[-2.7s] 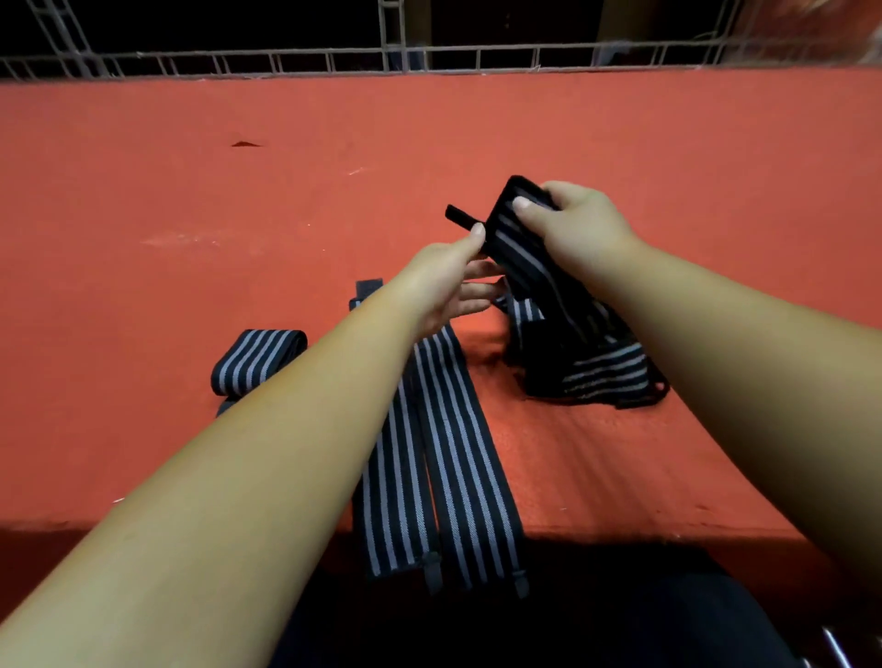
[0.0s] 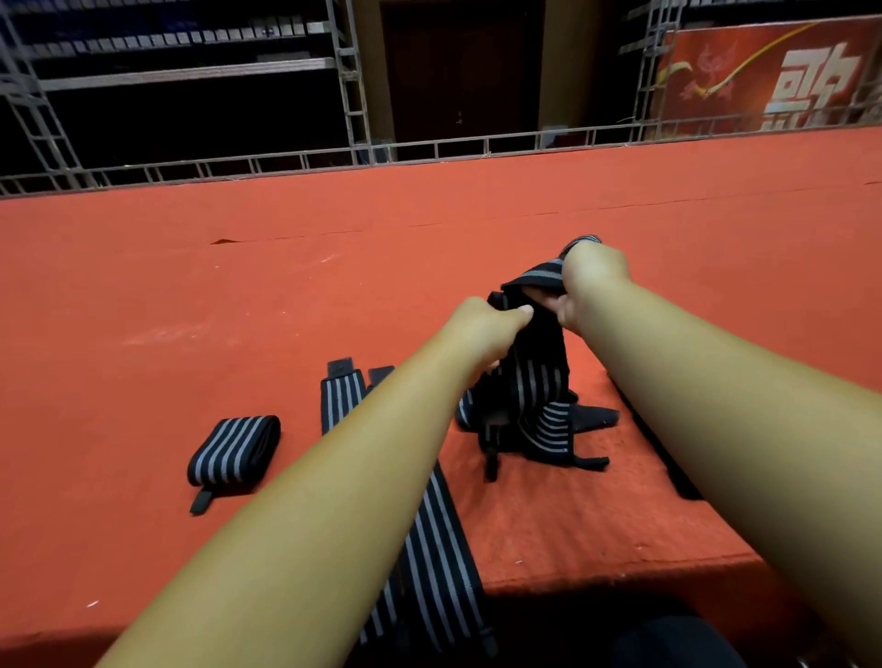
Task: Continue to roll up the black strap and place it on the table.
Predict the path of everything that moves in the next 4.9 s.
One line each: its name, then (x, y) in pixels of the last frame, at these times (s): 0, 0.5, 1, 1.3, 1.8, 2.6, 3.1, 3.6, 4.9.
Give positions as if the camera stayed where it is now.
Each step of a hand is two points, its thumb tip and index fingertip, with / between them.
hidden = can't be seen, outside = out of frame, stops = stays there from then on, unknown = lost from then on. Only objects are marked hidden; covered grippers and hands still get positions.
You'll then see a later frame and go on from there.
black strap with grey stripes: hidden hidden (561, 243) (531, 212) (390, 248) (345, 357) (353, 386) (356, 398) (386, 518)
black strap with grey stripes: hidden (514, 379) (504, 496) stops

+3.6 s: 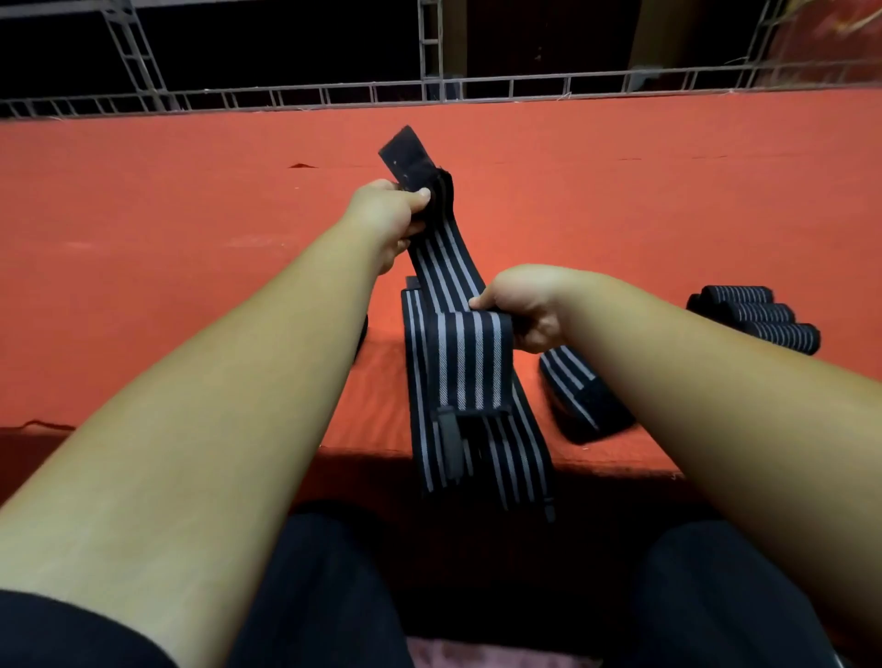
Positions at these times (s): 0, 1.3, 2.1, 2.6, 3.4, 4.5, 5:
black strap with grey stripes: (452, 289) (455, 413) (462, 418) (454, 413) (443, 307) (469, 222) (481, 177)
black strap with grey stripes: (423, 399) (423, 399) (423, 399) (435, 384) (431, 253) hidden hidden
left hand: (426, 199)/(422, 196) (405, 305)/(406, 305) (399, 302)/(402, 296) (410, 285)/(413, 282) (422, 120)/(424, 108) outside outside
right hand: (476, 311)/(461, 319) (445, 311)/(455, 304) (433, 303)/(443, 302) (432, 290)/(439, 286) (456, 132)/(442, 156) outside outside

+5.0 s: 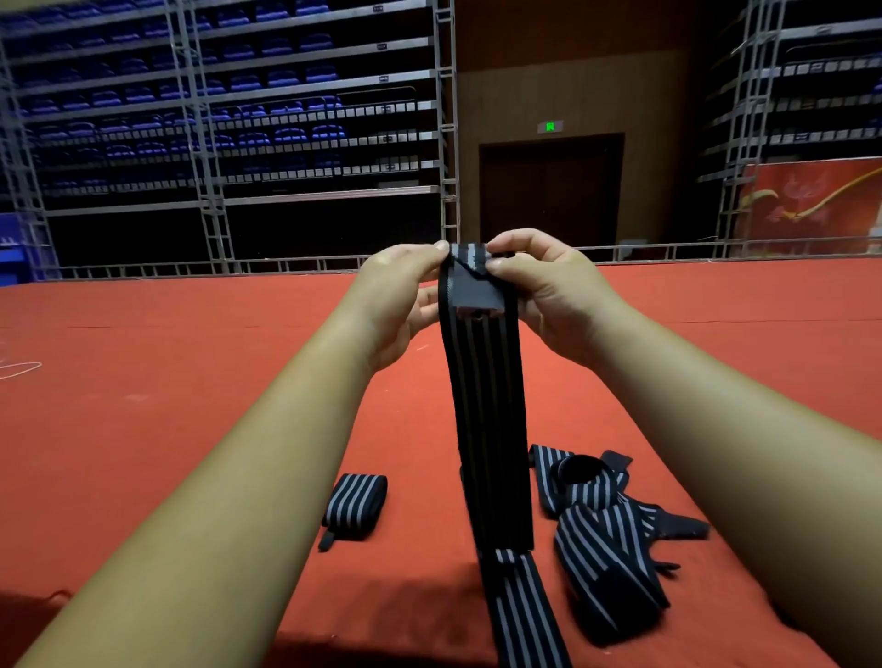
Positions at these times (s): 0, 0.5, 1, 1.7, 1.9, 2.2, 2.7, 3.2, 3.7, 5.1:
black strap with grey stripes: (488, 399) (478, 401) (471, 407) (480, 445) (483, 454) (478, 432) (482, 431) (470, 475) (471, 528) (467, 514)
black strap with grey stripes: (485, 406) (479, 409) (470, 415) (477, 453) (479, 462) (476, 441) (480, 440) (469, 481) (472, 531) (466, 517)
left hand: (448, 252)/(457, 256) (477, 339)/(483, 302) (475, 328)/(479, 304) (425, 377)/(474, 355) (426, 378)/(474, 341) (443, 342)/(478, 362) (475, 393)/(477, 362) (462, 440)/(467, 437) (444, 525)/(466, 491) (448, 534)/(456, 501)
right hand: (490, 268)/(488, 253) (491, 285)/(506, 266) (485, 281)/(485, 281) (504, 333)/(450, 388) (474, 359)/(452, 378) (475, 364)/(479, 344) (479, 376)/(494, 338) (480, 418)/(468, 446) (467, 490)/(465, 503) (491, 472)/(469, 504)

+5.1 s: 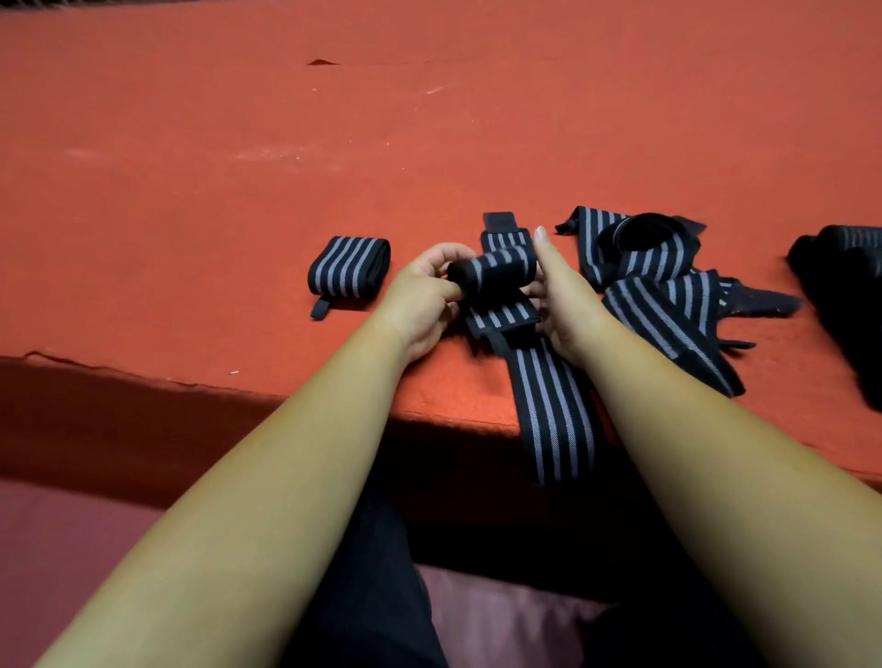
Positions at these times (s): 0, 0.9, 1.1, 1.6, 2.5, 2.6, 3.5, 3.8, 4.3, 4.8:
black strap with grey stripes: (493, 280) (411, 252) (407, 253) (441, 265) stops
black strap with grey stripes: (493, 282) (419, 261) (415, 263) (424, 265) stops
black strap with grey stripes: (671, 328) (671, 328) (671, 328) (671, 328) (692, 342) (684, 328) (684, 280) (676, 285) (680, 265) (684, 170)
left hand: (465, 305)/(478, 266) (408, 254)/(403, 229) (404, 259)/(402, 243) (507, 285)/(496, 280) (651, 297)/(652, 273) (649, 278)/(655, 247) (594, 203)/(627, 143) (593, 211)/(613, 175) (569, 108)/(560, 155) outside
right hand: (529, 229)/(494, 272) (423, 259)/(430, 253) (418, 261)/(443, 249) (566, 279)/(557, 289) (670, 295)/(668, 270) (673, 277)/(659, 253) (636, 200)/(650, 218) (627, 199)/(608, 207) (623, 162)/(614, 166) (628, 108)/(616, 140)

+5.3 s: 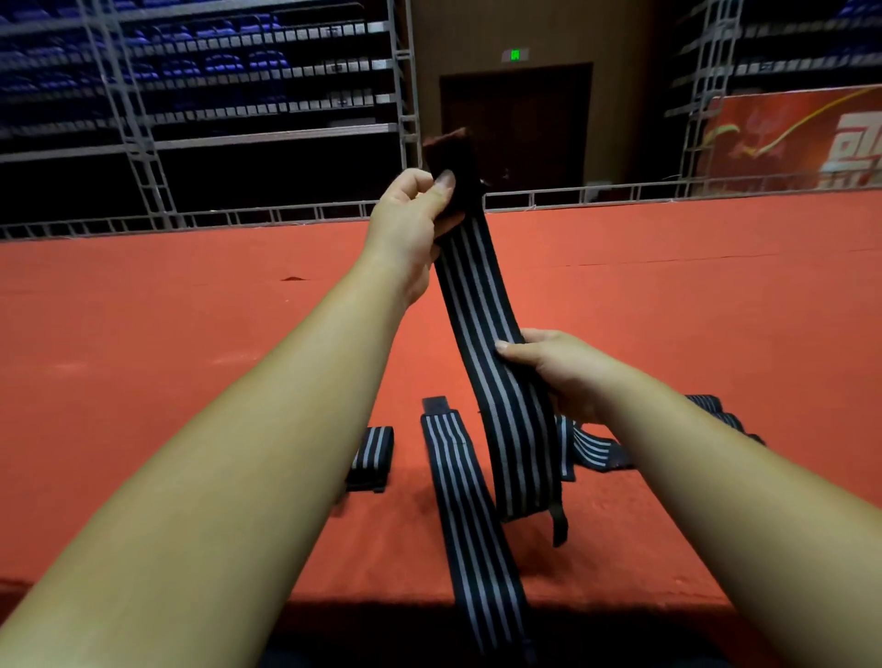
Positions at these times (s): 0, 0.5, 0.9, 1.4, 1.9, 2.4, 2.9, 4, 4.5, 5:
black strap with grey stripes: (469, 523) (469, 523) (469, 523) (469, 523) (469, 523) (469, 523) (481, 525) (486, 519) (487, 516) (490, 523)
black strap with grey stripes: (496, 351) (494, 391) (479, 517) (448, 521) (426, 497) (423, 497) (417, 514) stops
black strap with grey stripes: (586, 448) (586, 448) (586, 448) (586, 448) (586, 448) (586, 448) (586, 448) (586, 448) (586, 448) (551, 430)
left hand: (454, 184)/(444, 200) (463, 253)/(452, 268) (463, 355)/(445, 370) (443, 386)/(432, 399) (417, 385)/(410, 394) (406, 401)/(398, 386) (471, 443)/(451, 440) (483, 432)/(457, 413) (485, 423)/(468, 403) (533, 419)/(509, 418)
right hand: (496, 346)/(486, 354) (505, 366)/(484, 371) (503, 459)/(482, 467) (462, 515)/(469, 507) (431, 507)/(453, 502) (426, 470)/(453, 492) (466, 475)/(492, 484) (493, 484)/(510, 487) (491, 477)/(511, 484) (571, 439)/(571, 449)

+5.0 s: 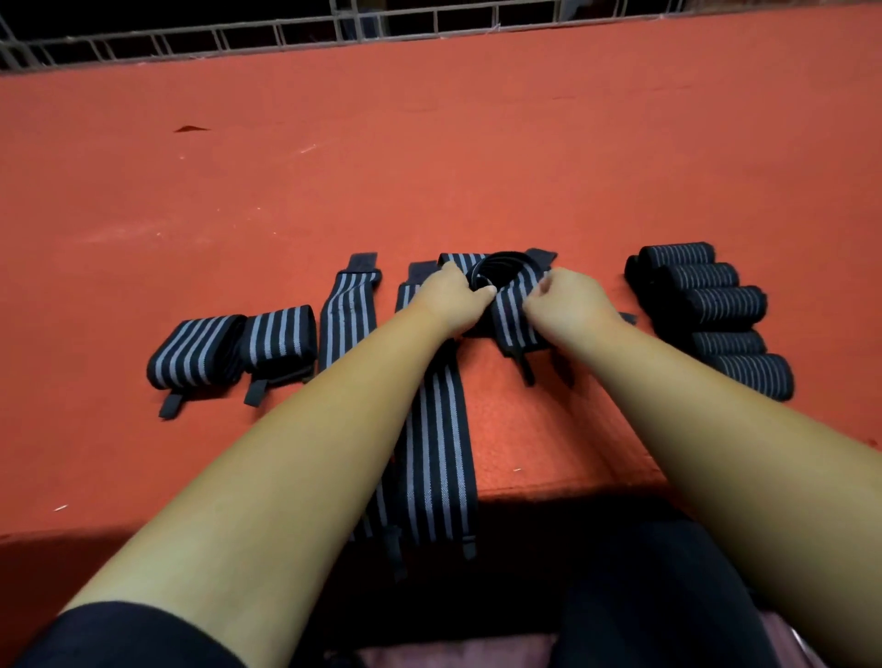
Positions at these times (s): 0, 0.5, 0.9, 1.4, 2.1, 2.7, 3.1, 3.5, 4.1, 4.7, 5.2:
black strap with grey stripes: (513, 296) (537, 225) (589, 121) (572, 8) (412, 67) (445, 174) (362, 60) (326, 42) (354, 68) (386, 241) (398, 306)
left hand: (490, 286)/(462, 286) (483, 217)/(486, 234) (573, 214)/(577, 209) (520, 136)/(545, 140) (373, 51)/(409, 63) outside outside outside outside (316, 64)/(338, 45) (349, 150)/(363, 134)
right hand: (536, 306)/(536, 319) (563, 234)/(560, 244) outside outside outside outside (365, 20)/outside (414, 186)/(354, 145) (412, 172)/(392, 168) (417, 248)/(398, 256) (409, 310)/(390, 322)

